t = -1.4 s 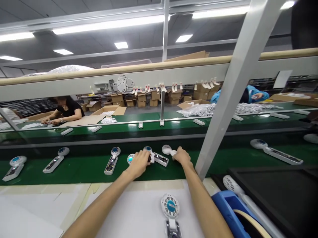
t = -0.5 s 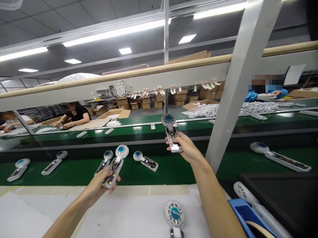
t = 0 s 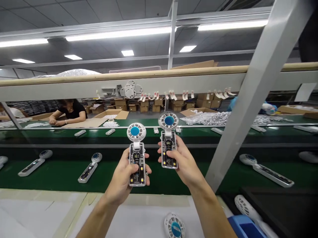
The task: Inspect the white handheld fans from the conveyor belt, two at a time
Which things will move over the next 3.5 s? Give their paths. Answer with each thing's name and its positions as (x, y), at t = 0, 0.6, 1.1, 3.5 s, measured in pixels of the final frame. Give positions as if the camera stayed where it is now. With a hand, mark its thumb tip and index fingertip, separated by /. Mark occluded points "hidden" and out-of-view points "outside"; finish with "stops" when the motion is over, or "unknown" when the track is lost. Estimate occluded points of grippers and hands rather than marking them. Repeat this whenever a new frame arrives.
white handheld fan: (137, 155) (130, 150) (131, 151) hidden
white handheld fan: (169, 141) (143, 146) (141, 147) (157, 159)
left hand: (141, 163)/(141, 150) (133, 159)/(127, 141) (134, 161)/(126, 141) unknown
right hand: (165, 149)/(167, 133) (152, 154)/(156, 136) (150, 157)/(154, 138) (152, 157)/(155, 151)

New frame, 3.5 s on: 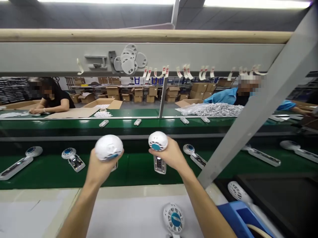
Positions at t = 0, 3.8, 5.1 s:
white handheld fan: (159, 153) outside outside
white handheld fan: (196, 157) (88, 151) (117, 149)
white handheld fan: (261, 156) hidden (159, 139)

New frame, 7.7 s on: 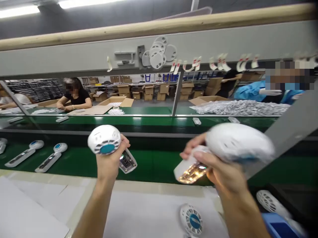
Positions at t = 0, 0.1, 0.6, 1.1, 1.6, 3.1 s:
white handheld fan: (114, 149) (124, 149) (130, 158) (121, 157) (109, 161) (109, 161)
white handheld fan: (216, 155) (184, 148) (166, 161) (166, 161) (166, 161) hidden
white handheld fan: (216, 166) (216, 166) (216, 166) (194, 162) (183, 140) hidden
left hand: (128, 139)/(121, 140) (134, 140)/(126, 137) (133, 151)/(128, 147) (125, 146)/(121, 143) (129, 142)/(129, 138) (138, 144)/(140, 138)
right hand: (184, 145)/(186, 140) (172, 144)/(176, 136) (174, 151)/(178, 144) (186, 159)/(189, 159) (176, 142)/(173, 139) (173, 155)/(175, 124)

